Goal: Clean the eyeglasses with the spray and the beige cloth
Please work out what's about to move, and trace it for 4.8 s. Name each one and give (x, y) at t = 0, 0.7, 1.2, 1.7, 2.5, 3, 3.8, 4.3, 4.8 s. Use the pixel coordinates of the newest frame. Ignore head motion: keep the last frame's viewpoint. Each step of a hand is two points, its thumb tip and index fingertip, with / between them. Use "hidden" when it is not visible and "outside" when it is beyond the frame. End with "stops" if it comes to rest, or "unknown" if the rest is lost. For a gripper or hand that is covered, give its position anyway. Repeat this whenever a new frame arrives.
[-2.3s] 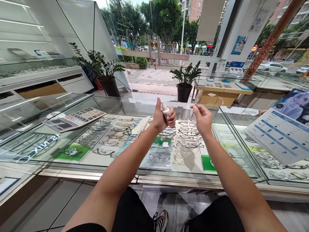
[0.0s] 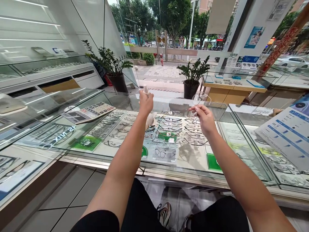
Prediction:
small white spray bottle: (146, 92) (145, 104) (148, 106) stops
thin metal-framed eyeglasses: (198, 103) (197, 104) (198, 104) (198, 104) (199, 105) (197, 104) (190, 107) (187, 108) (187, 108)
beige cleaning cloth: (150, 120) (150, 120) (150, 120) (151, 121) (157, 108) (174, 113) (180, 112) (183, 113) (184, 113)
left hand: (151, 94)/(149, 91) (146, 108)/(145, 104) (144, 104)/(136, 96) (158, 119)/(151, 115) (156, 98)/(156, 101) (178, 106)/(178, 105) (184, 102)/(179, 104) (186, 102)/(182, 107) (188, 106)/(184, 106)
right hand: (193, 107)/(193, 110) (194, 107)/(192, 111) (194, 107)/(193, 110) (194, 107)/(192, 111) (194, 106)/(193, 111) (194, 106)/(192, 110) (189, 111)/(189, 115) (188, 113)/(187, 117) (188, 113)/(188, 118)

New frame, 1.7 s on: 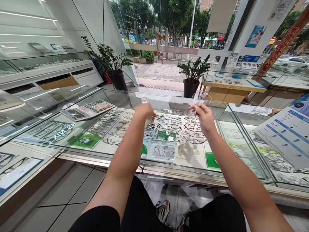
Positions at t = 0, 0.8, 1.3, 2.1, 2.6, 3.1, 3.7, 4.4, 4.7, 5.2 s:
thin metal-framed eyeglasses: (198, 102) (198, 103) (197, 103) (190, 106) (186, 107) (187, 107) (188, 106) (188, 106) (187, 107) (185, 109)
beige cleaning cloth: (151, 119) (158, 106) (177, 110) (186, 109) (188, 111) (189, 110) (194, 109) (191, 113) stops
left hand: (157, 118)/(151, 114) (156, 97)/(155, 99) (178, 105)/(177, 103) (184, 100)/(179, 102) (186, 101)/(182, 105) (188, 104)/(184, 105) (189, 106)/(186, 105) (191, 108)/(187, 104) (190, 107)/(185, 104) (188, 102)/(185, 108)
right hand: (193, 105)/(192, 109) (193, 105)/(192, 110) (194, 105)/(192, 109) (189, 109)/(188, 114) (188, 111)/(186, 115) (188, 112)/(188, 116) (188, 111)/(187, 115) (189, 112)/(188, 116) (187, 112)/(187, 117) (186, 114)/(186, 119)

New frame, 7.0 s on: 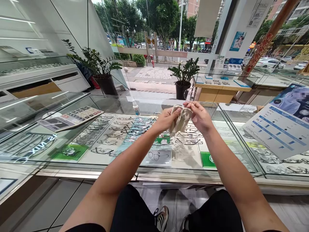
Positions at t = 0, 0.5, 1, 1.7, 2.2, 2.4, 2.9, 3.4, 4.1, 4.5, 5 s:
thin metal-framed eyeglasses: (185, 105) (185, 104) (184, 107) (184, 108) (182, 109) (184, 109) (191, 105) (246, 82) (198, 75) (196, 83) (194, 79)
beige cleaning cloth: (181, 119) (181, 120) (183, 121) (184, 120) (184, 123) (185, 120) (188, 118) (222, 141) (212, 140) stops
left hand: (184, 109)/(179, 117) (189, 118)/(187, 115) (185, 111)/(186, 115) (189, 116)/(186, 116) (182, 110)/(185, 117) (188, 116)/(185, 117) (187, 108)/(183, 115) (220, 127)/(219, 130) (182, 85)/(175, 37) (189, 97)/(196, 67) (188, 92)/(189, 73)
right hand: (190, 105)/(188, 107) (185, 107)/(184, 110) (185, 108)/(181, 109) (186, 108)/(184, 109) (184, 109)/(182, 109) (186, 108)/(185, 109) (194, 102)/(193, 103) (260, 73)/(251, 82) (202, 74)/(203, 80) (202, 83)/(204, 92) (202, 78)/(201, 82)

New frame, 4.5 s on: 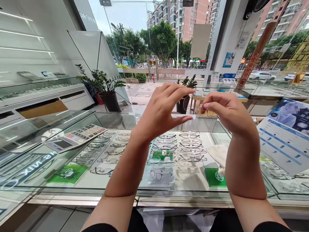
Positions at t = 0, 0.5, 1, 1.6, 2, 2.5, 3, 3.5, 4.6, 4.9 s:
thin metal-framed eyeglasses: (197, 105) (195, 103) (189, 91) (186, 87) stops
left hand: (192, 117)/(196, 92) (191, 114)/(190, 97) (183, 100)/(174, 81) (179, 94)/(167, 80) (180, 95)/(170, 80) (181, 95)/(169, 82) (183, 96)/(171, 86) (183, 96)/(170, 86) stops
right hand: (203, 105)/(205, 113) (202, 103)/(202, 105) (200, 100)/(205, 81) (197, 95)/(205, 83) (199, 97)/(204, 85) (201, 96)/(205, 83) (200, 97)/(205, 84) (200, 97)/(203, 84) (197, 97)/(199, 82) (198, 95)/(200, 79)

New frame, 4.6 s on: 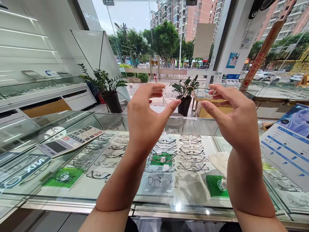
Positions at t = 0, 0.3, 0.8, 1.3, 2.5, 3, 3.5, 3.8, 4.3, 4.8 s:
left hand: (185, 101)/(169, 88) (184, 100)/(169, 89) (186, 97)/(170, 85) (182, 96)/(167, 78) (183, 100)/(161, 78) (185, 102)/(159, 82) (179, 101)/(154, 80) (183, 99)/(160, 81) (185, 99)/(167, 82) (187, 99)/(167, 83)
right hand: (202, 103)/(204, 86) (203, 101)/(206, 83) (204, 99)/(207, 79) (201, 100)/(207, 78) (230, 87)/(219, 86) (226, 85)/(215, 87) (222, 87)/(215, 84) (219, 85)/(211, 84) (221, 84)/(210, 86) (218, 86)/(212, 86)

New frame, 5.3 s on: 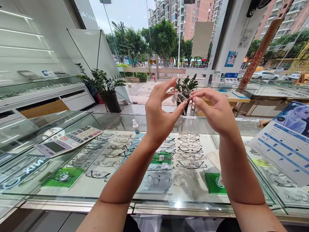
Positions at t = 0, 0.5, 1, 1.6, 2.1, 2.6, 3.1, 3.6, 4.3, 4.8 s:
thin metal-framed eyeglasses: (184, 97) (187, 105) (186, 99) (180, 96) (176, 118) (170, 129) (170, 130) (169, 129) (169, 128) (168, 125)
left hand: (189, 104)/(180, 79) (187, 109)/(183, 82) (179, 96)/(177, 96) (185, 104)/(183, 109) (167, 120)/(170, 121) (165, 134)/(167, 131) (163, 136)/(166, 132) (163, 131)/(165, 128) (164, 129)/(164, 127) (162, 126)/(164, 124)
right hand: (192, 98)/(191, 101) (189, 105)/(189, 110) (190, 99)/(189, 104) (184, 107)/(181, 107) (192, 105)/(212, 117) (192, 105)/(213, 120) (191, 107)/(210, 122) (189, 110)/(208, 124) (184, 111)/(213, 124) (184, 111)/(212, 123)

